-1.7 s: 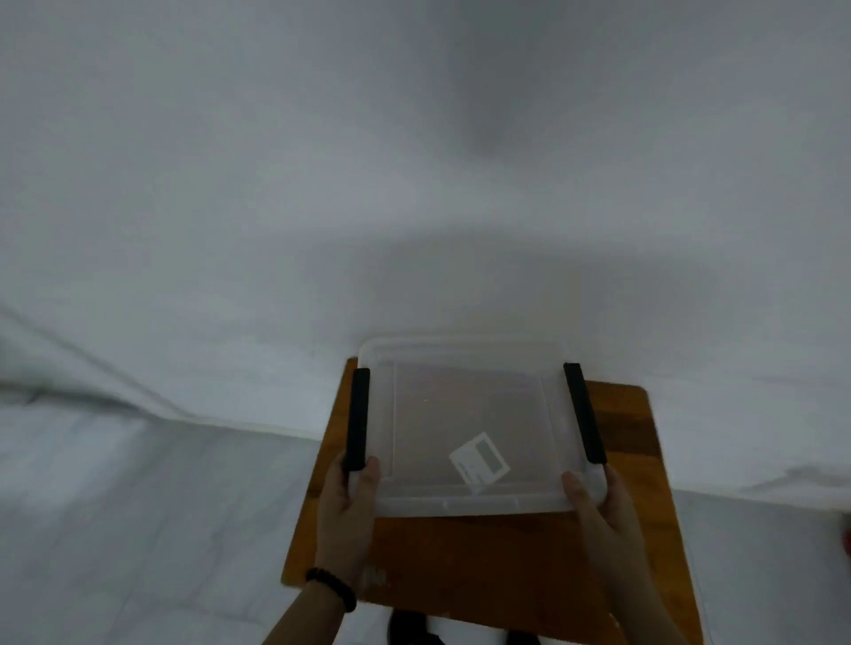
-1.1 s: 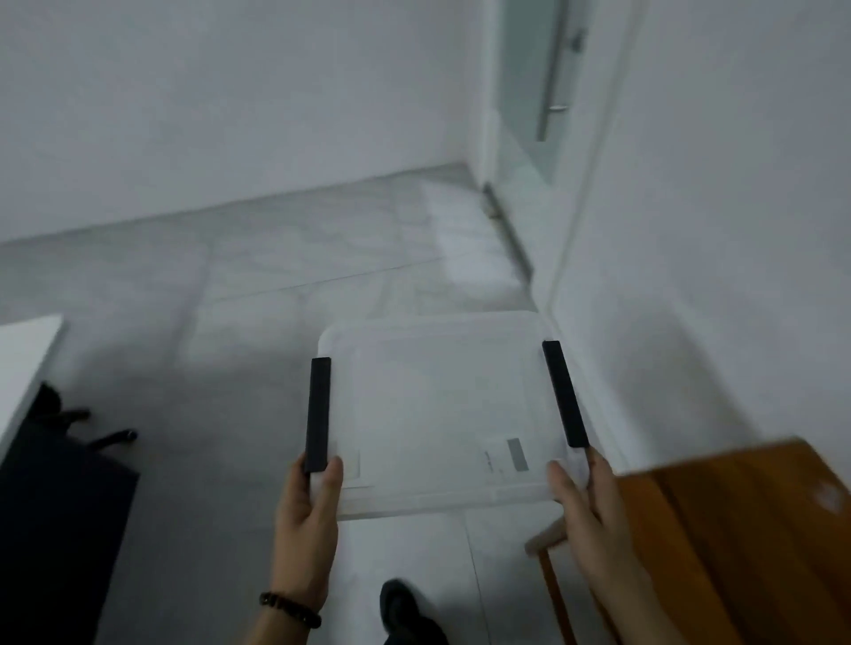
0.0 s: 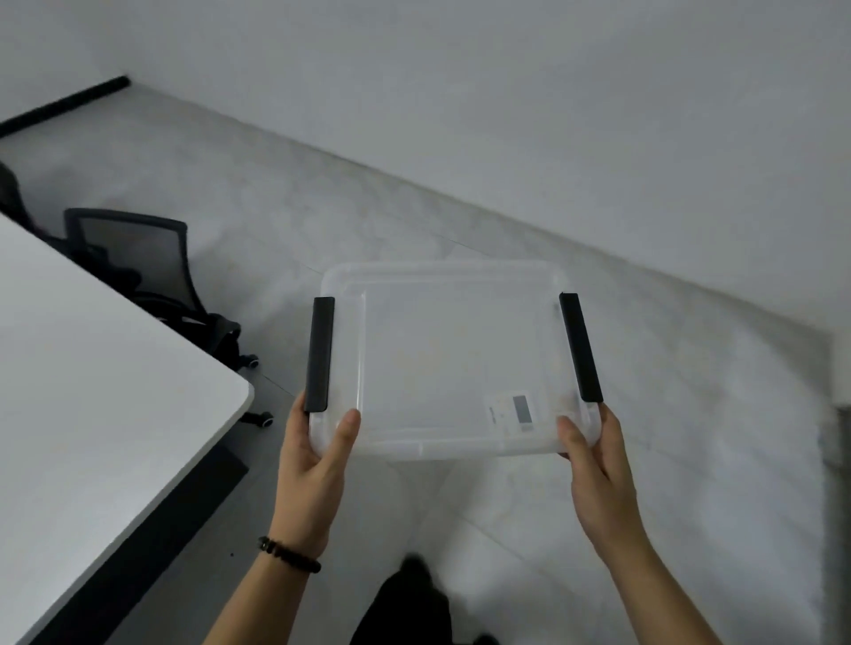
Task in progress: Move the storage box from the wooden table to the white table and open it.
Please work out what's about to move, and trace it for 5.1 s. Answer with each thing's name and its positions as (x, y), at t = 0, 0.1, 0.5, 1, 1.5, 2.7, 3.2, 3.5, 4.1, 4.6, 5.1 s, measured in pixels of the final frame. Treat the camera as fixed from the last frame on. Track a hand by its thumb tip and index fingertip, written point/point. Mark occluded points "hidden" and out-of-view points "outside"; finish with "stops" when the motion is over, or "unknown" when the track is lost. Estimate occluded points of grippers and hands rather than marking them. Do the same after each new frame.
clear plastic storage box with black latches: (449, 370) (411, 308) (344, 152) (265, 66) (148, 34) outside outside outside outside outside outside
clear plastic box lid: (449, 356) (411, 297) (343, 147) (264, 64) (147, 35) outside outside outside outside outside outside
small white device with display: (512, 411) (471, 340) (393, 181) (307, 96) (194, 59) (45, 8) outside outside outside outside outside
left hand: (354, 411)/(332, 377) (334, 346)/(308, 318) (291, 179)/(273, 165) (230, 79)/(211, 70) (120, 45)/(95, 52) outside outside outside outside outside outside
right hand: (566, 417)/(577, 384) (515, 335)/(523, 309) (410, 161)/(430, 141) (316, 75)/(324, 58) (196, 34)/(201, 23) outside outside outside outside outside outside

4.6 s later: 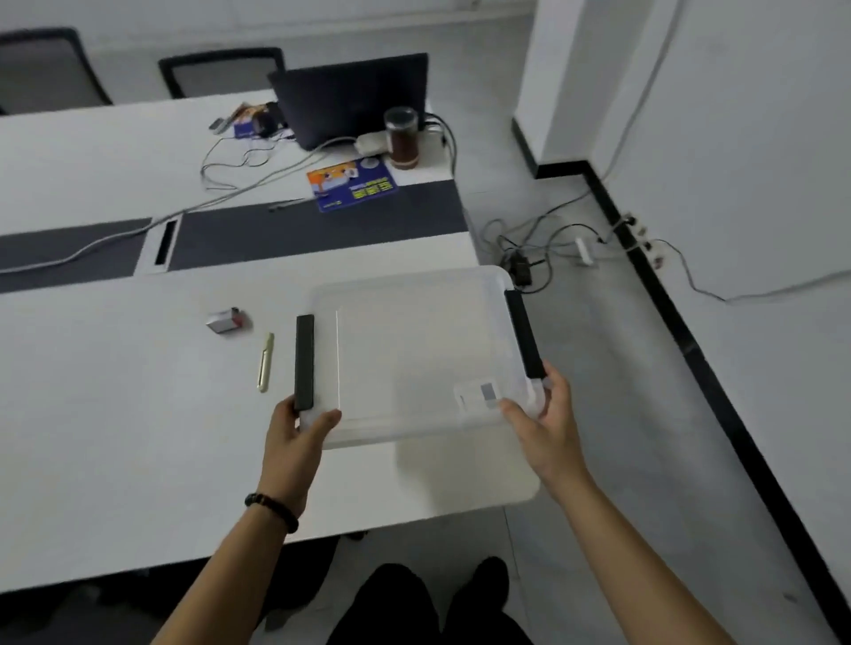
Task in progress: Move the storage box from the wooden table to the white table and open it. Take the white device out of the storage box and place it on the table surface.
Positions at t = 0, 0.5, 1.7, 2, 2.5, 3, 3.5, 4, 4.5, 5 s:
clear plastic storage box with black latches: (415, 362) (378, 265) (378, 231) stops
clear plastic box lid: (415, 351) (378, 254) (376, 236) (376, 237) (385, 309) (418, 365) (404, 341) stops
small white device with display: (479, 395) (434, 301) (427, 275) (427, 275) (427, 275) (427, 275) (427, 275) (427, 275) (420, 262) (400, 233)
left hand: (339, 412)/(318, 396) (313, 286)/(307, 290) (307, 234)/(294, 243) (316, 237)/(297, 245) (308, 319)/(287, 309) (343, 385)/(326, 369) (345, 338)/(322, 328) (354, 262)/(337, 274) (355, 263)/(339, 274) (347, 230)/(342, 227)
right hand: (501, 400)/(532, 366) (437, 282)/(466, 263) (460, 220)/(472, 221) (444, 222)/(458, 229) (458, 303)/(469, 293) (475, 365)/(489, 343) (462, 325)/(476, 306) (403, 254)/(403, 241) (407, 268)/(416, 260) (412, 214)/(407, 222)

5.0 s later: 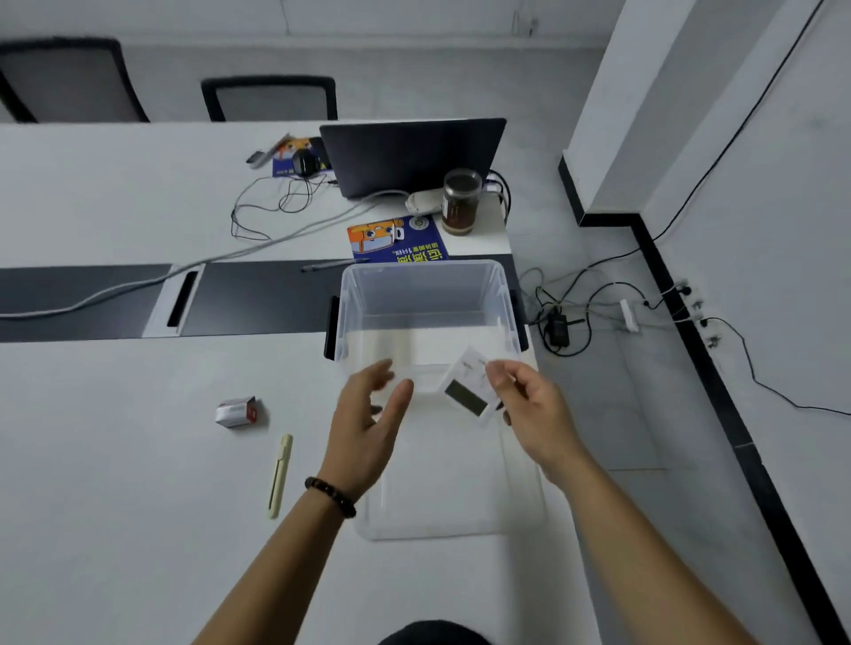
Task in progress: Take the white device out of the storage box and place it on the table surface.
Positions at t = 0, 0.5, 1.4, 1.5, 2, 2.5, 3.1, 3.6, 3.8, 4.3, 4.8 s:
small white device with display: (471, 386) (470, 540) (486, 627) (486, 638) (476, 629) (431, 554) (380, 533) (387, 568) (384, 601) (338, 620) (337, 560)
left hand: (406, 384)/(395, 363) (453, 567)/(457, 545) (474, 634)/(443, 575) (479, 644)/(449, 586) outside/(461, 625) (411, 578)/(406, 556) (364, 544)/(360, 525) (380, 606)/(385, 583) (377, 624)/(381, 611) (345, 633)/(318, 644) (319, 574)/(317, 571)
right hand: (490, 366)/(481, 372) (520, 513)/(485, 497) outside/(516, 597) outside/(515, 600) (523, 614)/(518, 597) (454, 557)/(455, 539) (415, 565)/(397, 545) (416, 542)/(405, 555) (406, 575)/(392, 590) (364, 610)/(349, 614) (365, 565)/(345, 559)

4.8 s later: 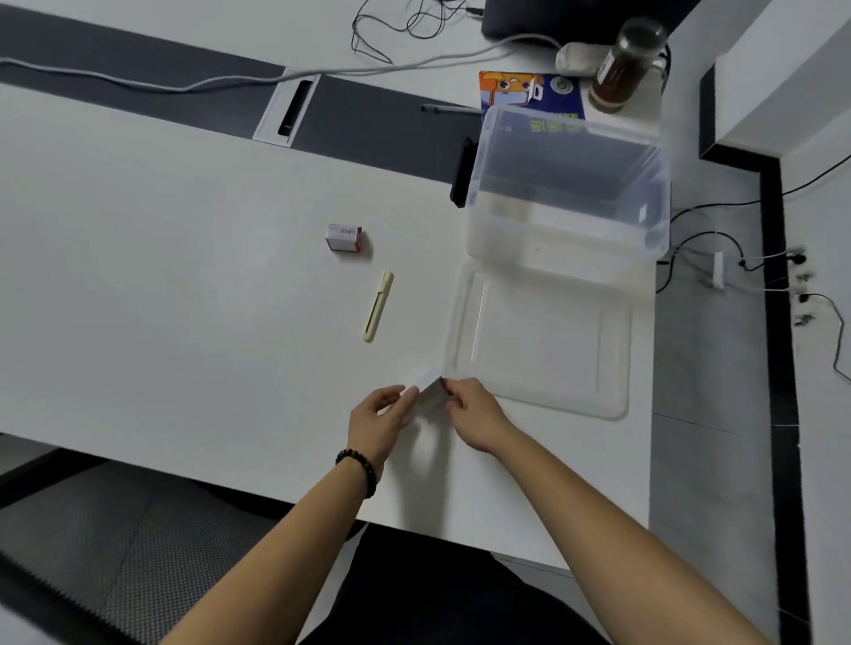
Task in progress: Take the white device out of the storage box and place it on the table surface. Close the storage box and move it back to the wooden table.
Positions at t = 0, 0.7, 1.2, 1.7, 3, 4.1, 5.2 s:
clear plastic storage box with black latches: (566, 195) (566, 195) (566, 195) (566, 195) (566, 195) (558, 277) (558, 265)
clear plastic box lid: (540, 339) (540, 339) (540, 339) (545, 340) (563, 183) (556, 271) (557, 260)
small white device with display: (425, 391) (439, 398) stops
left hand: (420, 393)/(410, 394) (446, 418)/(424, 408) (445, 388)/(414, 388) (485, 339)/(459, 312) (481, 174)/(470, 154) (525, 269)/(467, 242) (485, 239)/(461, 222)
right hand: (453, 402)/(431, 394) (465, 386)/(452, 394) (502, 372)/(495, 394) (593, 383)/(641, 381) (666, 213)/(666, 219) (625, 292)/(659, 295) (635, 274)/(675, 278)

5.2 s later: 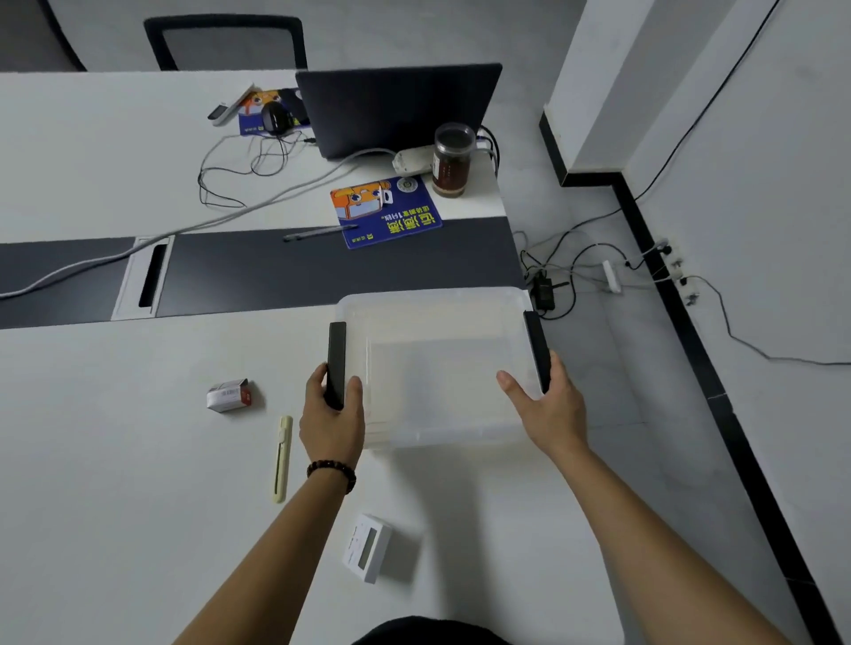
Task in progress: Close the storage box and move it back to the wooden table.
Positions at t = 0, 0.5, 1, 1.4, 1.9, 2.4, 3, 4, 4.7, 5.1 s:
clear plastic storage box with black latches: (437, 372) (407, 538) hidden hidden hidden hidden hidden hidden hidden hidden
clear plastic box lid: (437, 364) (413, 565) hidden hidden hidden hidden hidden hidden hidden hidden
left hand: (356, 379)/(331, 364) outside unknown
right hand: (500, 371)/(543, 351) (546, 572)/(572, 439) outside unknown

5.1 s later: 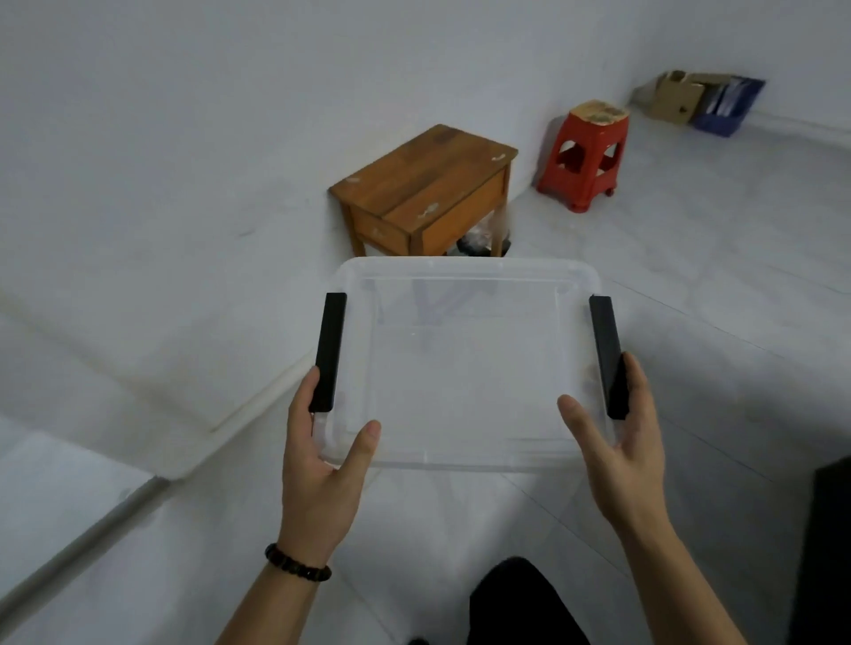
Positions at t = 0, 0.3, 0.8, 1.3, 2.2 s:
clear plastic storage box with black latches: (465, 371) (491, 236) (444, 122) (421, 123) (412, 127)
clear plastic box lid: (465, 360) (491, 230) (444, 118) (420, 121) (410, 125)
left hand: (374, 426)/(321, 369) (429, 260)/(401, 223) (409, 153)/(385, 134) (403, 143)/(378, 139) (424, 140)/(400, 141)
right hand: (569, 405)/(626, 349) (553, 256)/(594, 230) (487, 118)/(499, 96) (448, 105)/(459, 103) (445, 118)/(435, 108)

